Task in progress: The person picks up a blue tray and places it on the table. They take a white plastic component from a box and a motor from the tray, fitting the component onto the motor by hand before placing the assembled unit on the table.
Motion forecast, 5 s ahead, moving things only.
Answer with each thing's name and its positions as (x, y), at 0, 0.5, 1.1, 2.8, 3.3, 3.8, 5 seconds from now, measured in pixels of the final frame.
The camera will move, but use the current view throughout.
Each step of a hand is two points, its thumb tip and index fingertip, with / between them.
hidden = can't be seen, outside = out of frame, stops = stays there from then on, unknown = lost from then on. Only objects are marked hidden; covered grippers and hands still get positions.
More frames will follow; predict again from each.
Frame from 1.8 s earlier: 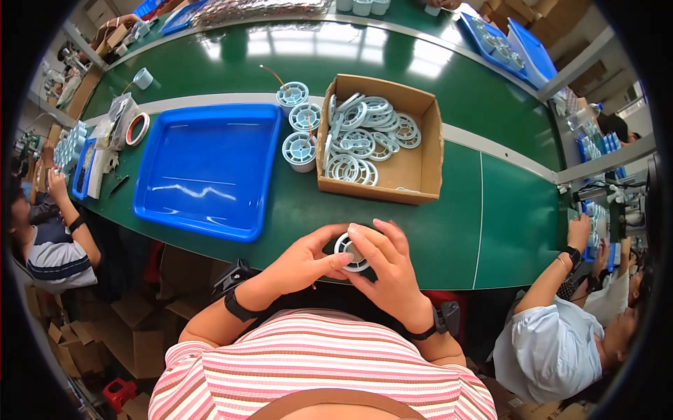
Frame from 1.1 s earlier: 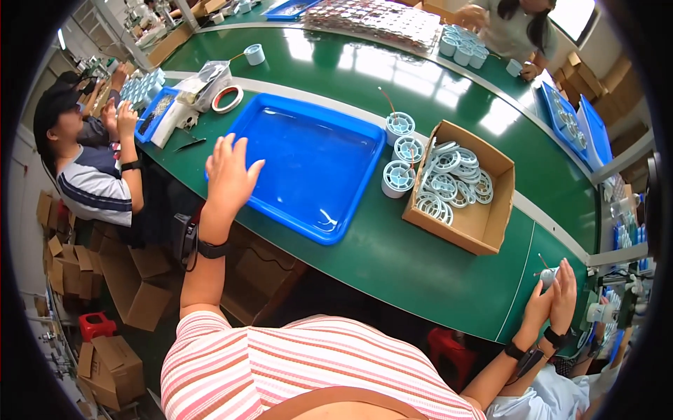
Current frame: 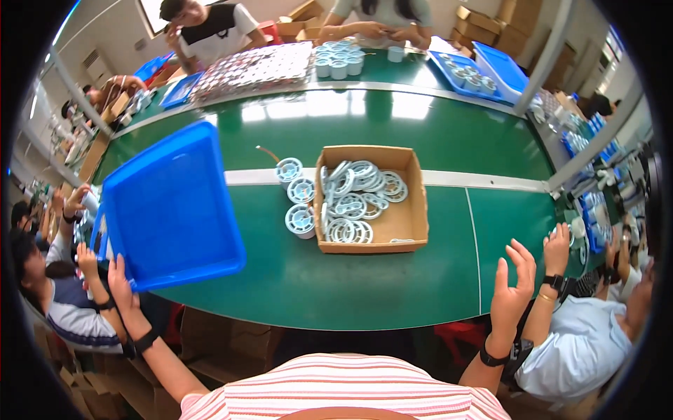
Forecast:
empty blue plastic tray: (170, 210) (184, 73) (233, 83) (244, 88) (231, 92) (223, 105) (393, 63)
blue tray of motors: (466, 77) (466, 77) (466, 77) (466, 77) (466, 77) (466, 72) (477, 93)
left hand: (119, 254)/(121, 248) (136, 183)/(146, 168) (167, 172)/(179, 158) (172, 166)/(189, 147) (173, 170)/(185, 150) (171, 179)/(178, 165) (384, 67)/(386, 73)
right hand: (503, 262)/(510, 249) (477, 177)/(478, 172) (475, 164)/(475, 167) unknown

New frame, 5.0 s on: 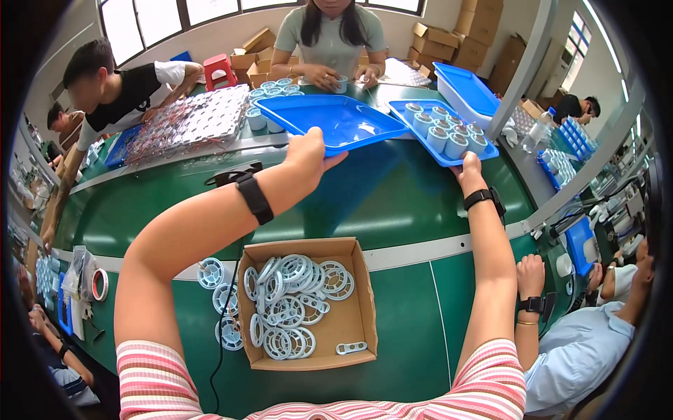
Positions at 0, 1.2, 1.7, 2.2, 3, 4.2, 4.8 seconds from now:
empty blue plastic tray: (331, 119) (412, 130) stops
blue tray of motors: (444, 132) (338, 200) (152, 394) (172, 371) (168, 329) (166, 325) (151, 335)
light blue cylindrical housing with wire: (249, 316) (249, 316) (249, 316) (249, 316) (249, 316) (219, 292) (228, 284)
light blue motor with metal cap: (476, 143) (468, 258) outside (192, 401) (161, 372) stops
light blue motor with metal cap: (474, 130) (489, 176) (173, 375) (191, 359) (166, 322) stops
light blue motor with metal cap: (455, 146) (413, 260) outside (190, 406) (157, 376) stops
light blue motor with metal cap: (461, 131) (440, 183) (160, 371) (182, 362) (153, 333) stops
light blue motor with metal cap: (454, 122) (444, 128) (141, 334) (170, 334) (149, 302) stops
left hand: (319, 128)/(323, 132) (144, 202)/(172, 213) (87, 393)/(92, 383) (118, 374)/(124, 372) (108, 342)/(112, 344) (106, 343)/(109, 344) (153, 385)/(147, 375)
right hand: (462, 151)/(457, 146) (472, 243)/(447, 233) outside outside/(212, 404) (289, 299)/(297, 286) (222, 288)/(216, 270) (245, 345)/(250, 334)

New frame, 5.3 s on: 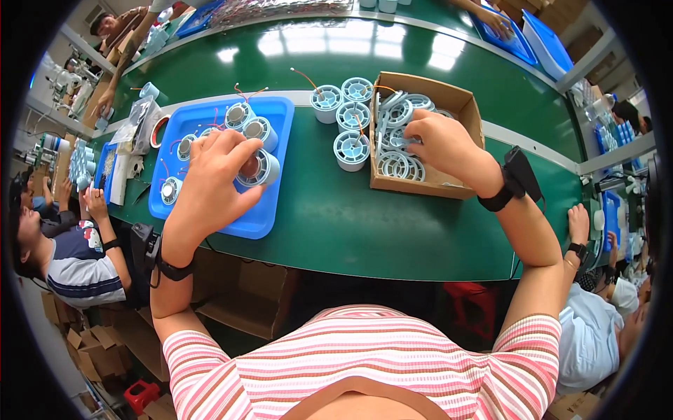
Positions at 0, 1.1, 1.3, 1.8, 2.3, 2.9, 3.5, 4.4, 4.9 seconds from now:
light blue motor with metal cap: (258, 168) (357, 214) (358, 212) (367, 222) (412, 238) (413, 232) (431, 213) (536, 208) (563, 209)
white spoked plastic ring: hidden (447, 117) (448, 110) (428, 228) (415, 237) (414, 231) (439, 211) (538, 207) (565, 208)
left hand: (252, 188)/(258, 150) (369, 234)/(353, 187) (365, 238)/(361, 191) (372, 248)/(377, 205) (407, 257)/(413, 218) (399, 250)/(412, 215) (412, 215)/(414, 201) (372, 232)/(367, 211) (303, 214)/(304, 206)
right hand: (414, 147)/(411, 136) (433, 122)/(434, 111) (444, 135)/(452, 123) (421, 247)/(431, 225) (410, 257)/(419, 217) (408, 252)/(417, 211) (413, 237)/(432, 196) (514, 216)/(533, 196) (485, 146)/(483, 128)

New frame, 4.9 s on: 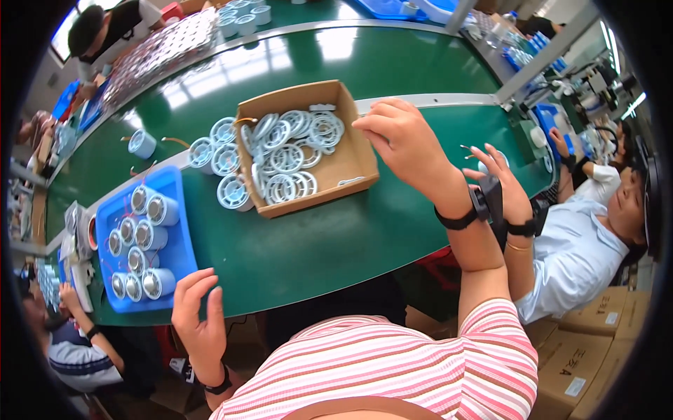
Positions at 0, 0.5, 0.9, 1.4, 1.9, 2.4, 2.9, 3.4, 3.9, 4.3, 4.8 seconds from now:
light blue motor with metal cap: (161, 210) (161, 210) (163, 203) (303, 279) (324, 266) (321, 266) (327, 276) (440, 167) hidden hidden hidden
light blue motor with metal cap: (158, 282) (158, 282) (158, 282) (158, 282) (158, 282) (158, 282) (158, 282) (158, 282) (171, 273) (199, 274) (300, 268)
white spoked plastic ring: hidden (317, 144) (326, 247) (334, 248) (307, 273) (314, 268) (324, 278) (444, 166) hidden hidden hidden
left hand: (211, 285)/(209, 278) (155, 262)/(148, 244) (163, 222)/(157, 190) (304, 297)/(304, 258) (325, 286)/(321, 246) (322, 284)/(326, 248) (309, 284)/(304, 253) (153, 295)/(158, 270) (181, 286)/(166, 253) (212, 290)/(182, 255) (310, 285)/(292, 249)
right hand: (372, 135)/(361, 118) (335, 145)/(324, 138) (353, 257)/(344, 255) (350, 258)/(333, 242) (329, 286)/(312, 245) (332, 283)/(312, 245) (345, 284)/(324, 263) (363, 169)/(353, 153) (298, 151)/(287, 143) (304, 145)/(297, 140) (311, 132)/(306, 125)

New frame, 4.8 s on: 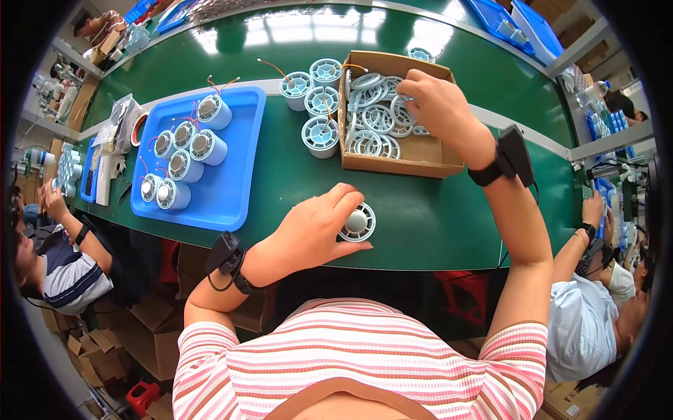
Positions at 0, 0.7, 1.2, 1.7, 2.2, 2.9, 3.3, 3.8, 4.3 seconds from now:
light blue motor with metal cap: (355, 222) (356, 217) (381, 225) (380, 225) (385, 227) (506, 179) stops
light blue motor with metal cap: (207, 147) (207, 147) (207, 147) (207, 147) (207, 147) (209, 150) (271, 202) (335, 212) (342, 215)
white spoked plastic ring: (405, 109) (397, 217) (382, 226) (381, 229) (387, 227) (512, 178) stops
white spoked plastic ring: hidden hidden hidden hidden hidden hidden (404, 109) (385, 216) (396, 215)
left hand: (359, 241)/(360, 198) (359, 239)/(368, 197) (373, 243)/(384, 199) (372, 233)/(384, 201) (370, 228)/(374, 202) (195, 166)/(207, 129) (267, 223)/(266, 179) (339, 234)/(332, 195) (347, 238)/(350, 193)
right hand: (410, 99)/(409, 91) (402, 231)/(402, 198) (375, 240)/(384, 184) (377, 239)/(384, 195) (377, 246)/(380, 208) (410, 126)/(409, 118) (408, 141)/(410, 131) (389, 232)/(399, 196) (389, 231)/(407, 190)

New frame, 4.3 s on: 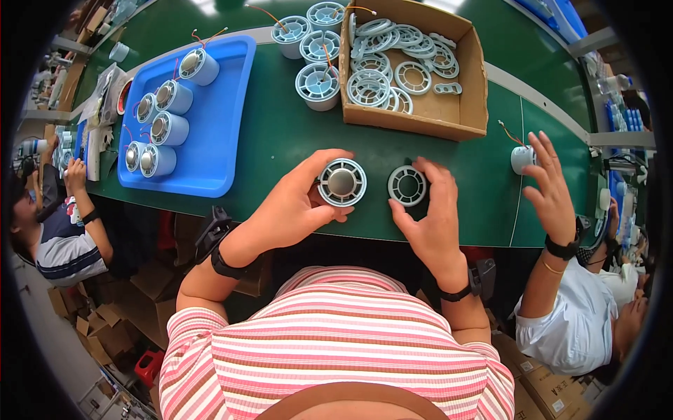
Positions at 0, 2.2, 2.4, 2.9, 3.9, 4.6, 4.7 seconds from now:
light blue motor with metal cap: (342, 183) (525, 164) (525, 164) hidden hidden hidden hidden
light blue motor with metal cap: (198, 66) (198, 66) (199, 74) (238, 103) (356, 194) (374, 194) (377, 195)
white spoked plastic ring: (407, 186) (534, 165) (534, 165) hidden hidden hidden hidden
white spoked plastic ring: (412, 78) (412, 78) (412, 78) (415, 77) (422, 187) (428, 197) (403, 203)
left hand: (347, 209)/(352, 156) (234, 202)/(218, 166) (179, 96)/(193, 64) (215, 142)/(232, 79) (352, 215)/(368, 169) (369, 221)/(380, 173) (374, 223)/(387, 176)
right hand: (396, 203)/(421, 157) (539, 159)/(555, 140) (504, 136)/(499, 114) (420, 84)/(412, 76) (412, 215)/(432, 165) (411, 216)/(441, 165) (395, 222)/(425, 164)

